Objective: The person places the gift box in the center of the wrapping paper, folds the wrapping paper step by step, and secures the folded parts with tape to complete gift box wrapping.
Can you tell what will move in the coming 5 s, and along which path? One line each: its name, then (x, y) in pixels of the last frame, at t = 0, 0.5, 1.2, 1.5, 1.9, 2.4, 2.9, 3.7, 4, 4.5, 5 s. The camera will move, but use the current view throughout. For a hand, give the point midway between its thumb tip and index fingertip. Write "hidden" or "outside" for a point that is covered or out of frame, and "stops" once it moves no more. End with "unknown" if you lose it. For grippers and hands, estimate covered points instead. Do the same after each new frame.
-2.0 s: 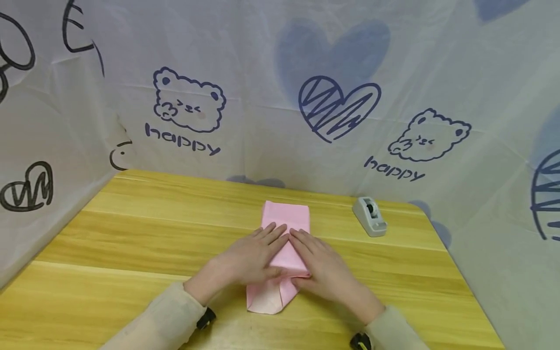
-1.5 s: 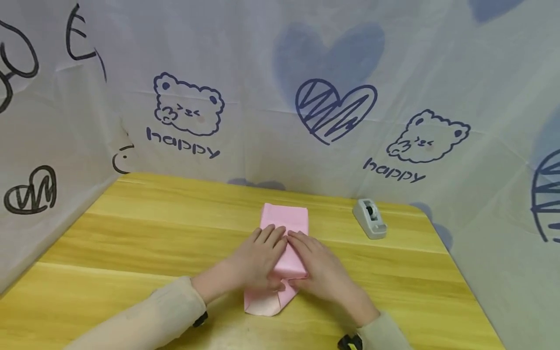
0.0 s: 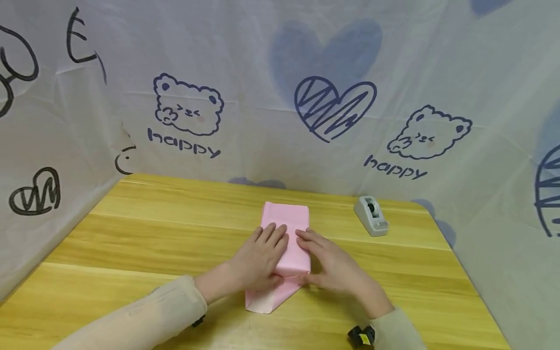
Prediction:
right hand: (296, 254) (296, 255) (296, 254) (300, 262) (288, 302) (278, 311) (276, 317) (277, 316) (283, 313) (288, 309) (290, 308)

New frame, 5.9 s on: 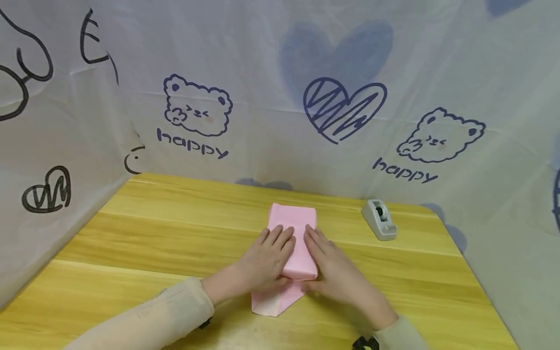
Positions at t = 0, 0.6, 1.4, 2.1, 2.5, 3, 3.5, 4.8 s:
left hand: (292, 254) (292, 254) (259, 271) (273, 265) (279, 263) (286, 256) stops
right hand: (300, 254) (298, 254) (298, 253) (299, 253) (299, 253) (299, 253) (300, 249) (273, 314)

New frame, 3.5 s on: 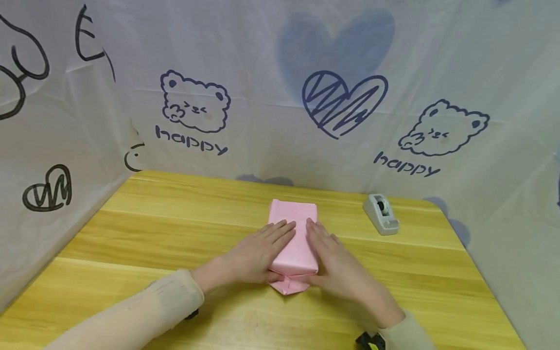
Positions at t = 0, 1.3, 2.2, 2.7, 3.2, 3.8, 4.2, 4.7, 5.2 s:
right hand: (301, 246) (274, 311) (279, 311) (280, 310) (284, 309) (284, 305) (280, 308) stops

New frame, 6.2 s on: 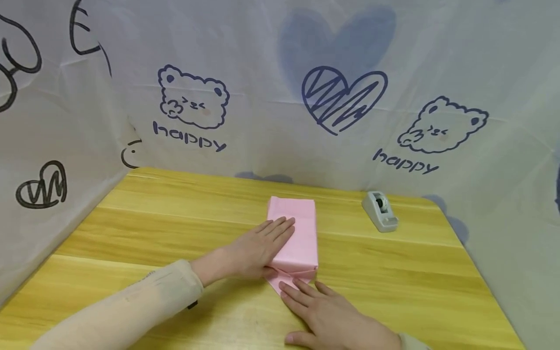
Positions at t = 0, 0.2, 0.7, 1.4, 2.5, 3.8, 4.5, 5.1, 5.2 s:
left hand: (285, 247) (285, 247) (284, 247) (285, 247) (273, 283) (276, 271) (283, 270) (283, 259) (285, 256)
right hand: (281, 307) (280, 307) (298, 267) (293, 252) unknown

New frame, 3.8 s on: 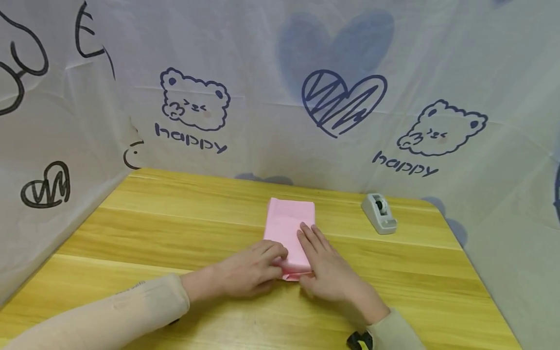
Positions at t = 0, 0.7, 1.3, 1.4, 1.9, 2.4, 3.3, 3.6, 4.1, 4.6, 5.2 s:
left hand: (275, 271) (282, 271) (283, 260) (285, 257) (287, 247) stops
right hand: (297, 249) (293, 250) (292, 248) (292, 247) (291, 246) (293, 246) (386, 202) (383, 215) stops

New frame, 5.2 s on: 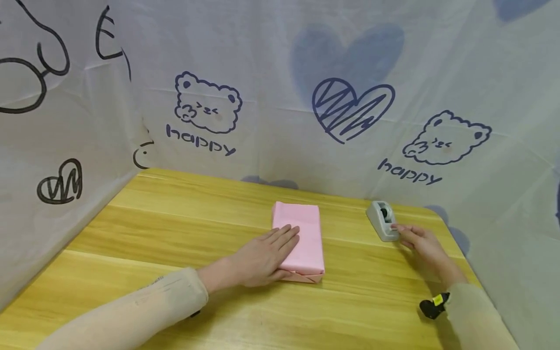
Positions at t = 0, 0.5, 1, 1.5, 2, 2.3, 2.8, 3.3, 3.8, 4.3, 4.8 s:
piece of clear tape: hidden (396, 234) (395, 235) (395, 241) (374, 246) (342, 252) (304, 273) (299, 271) stops
right hand: (387, 224) (389, 236) (387, 236) (388, 241) (366, 239) (337, 242) (309, 258) stops

